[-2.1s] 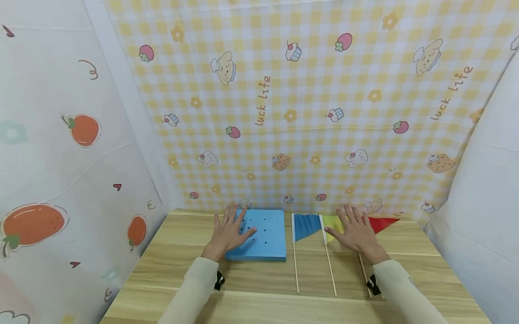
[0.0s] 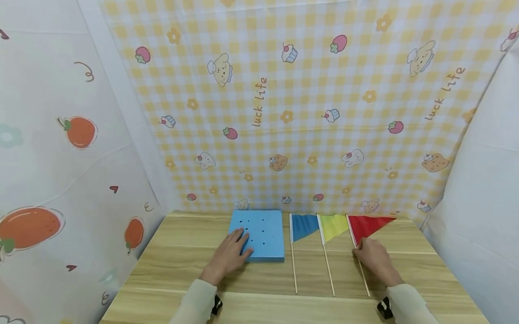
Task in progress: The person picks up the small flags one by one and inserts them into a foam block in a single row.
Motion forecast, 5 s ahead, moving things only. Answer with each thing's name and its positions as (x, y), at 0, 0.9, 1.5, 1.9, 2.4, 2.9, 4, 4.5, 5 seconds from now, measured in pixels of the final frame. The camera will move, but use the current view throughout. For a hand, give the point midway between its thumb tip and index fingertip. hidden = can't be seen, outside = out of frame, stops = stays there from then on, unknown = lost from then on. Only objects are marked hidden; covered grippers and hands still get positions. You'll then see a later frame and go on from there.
red pennant flag on a wooden stick: (362, 226) (362, 226) (363, 227) (364, 224) (363, 217) (362, 205) (348, 179) (340, 172) (326, 167)
right hand: (358, 256) (357, 258) (357, 259) (357, 254) (354, 249) (354, 240) (339, 225) (328, 219) (315, 212)

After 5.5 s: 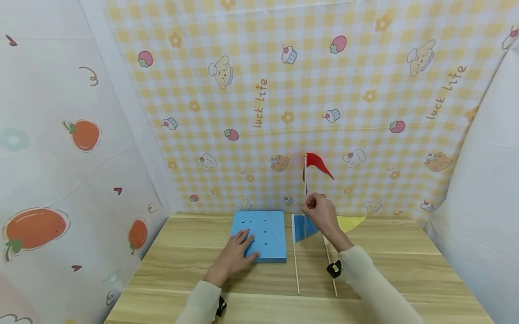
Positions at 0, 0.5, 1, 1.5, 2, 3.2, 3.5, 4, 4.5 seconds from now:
red pennant flag on a wooden stick: (313, 161) (301, 160) (288, 161) (281, 161) (270, 162) (266, 163) stops
right hand: (304, 208) (293, 205) (282, 203) (273, 200) (264, 199) (260, 197) stops

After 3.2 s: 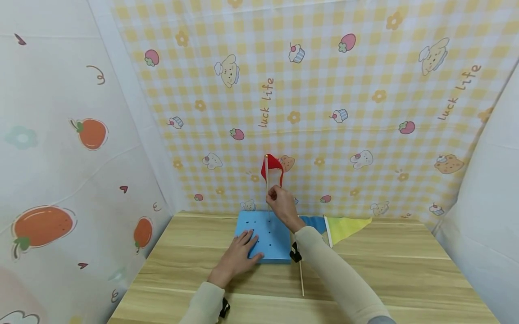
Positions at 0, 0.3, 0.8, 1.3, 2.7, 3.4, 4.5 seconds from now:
right hand: (265, 197) (264, 198) (264, 200) (264, 201) (305, 227) (333, 241) (334, 261)

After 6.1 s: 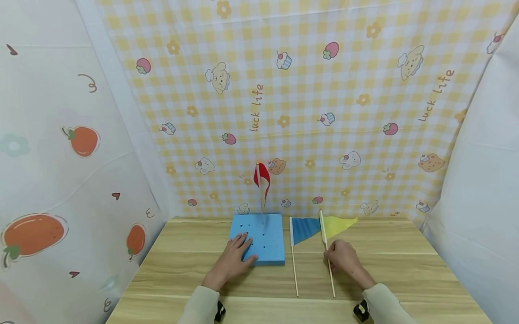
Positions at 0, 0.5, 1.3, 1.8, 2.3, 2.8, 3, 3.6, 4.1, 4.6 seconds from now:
yellow pennant flag on a wooden stick: (332, 226) (328, 222) (321, 211) (319, 203) (314, 196) (303, 190) (300, 187) (292, 180) (289, 176) (277, 173)
right hand: (327, 259) (326, 254) (324, 247) (320, 240) (313, 234) (301, 227) (296, 224) (286, 219) (279, 217) (269, 214)

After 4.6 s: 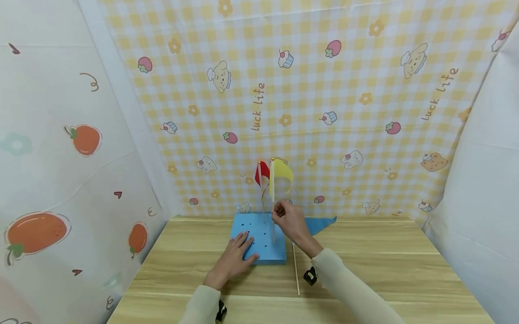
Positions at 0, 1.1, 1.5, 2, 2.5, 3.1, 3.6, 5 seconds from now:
yellow pennant flag on a wooden stick: (279, 172) (267, 178) (267, 178) (268, 179) (268, 179) (266, 182) stops
right hand: (270, 214) (260, 209) (259, 208) (259, 208) (259, 209) (259, 214) (262, 218) (294, 262)

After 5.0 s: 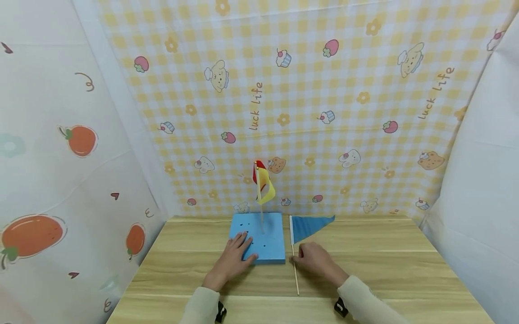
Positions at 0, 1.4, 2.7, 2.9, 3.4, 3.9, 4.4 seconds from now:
blue pennant flag on a wooden stick: (305, 227) (304, 219) (290, 187) (285, 185) (272, 185) (266, 191) (265, 192)
right hand: (293, 262) (304, 258) (284, 235) (279, 233) (267, 229) (262, 228) (260, 231)

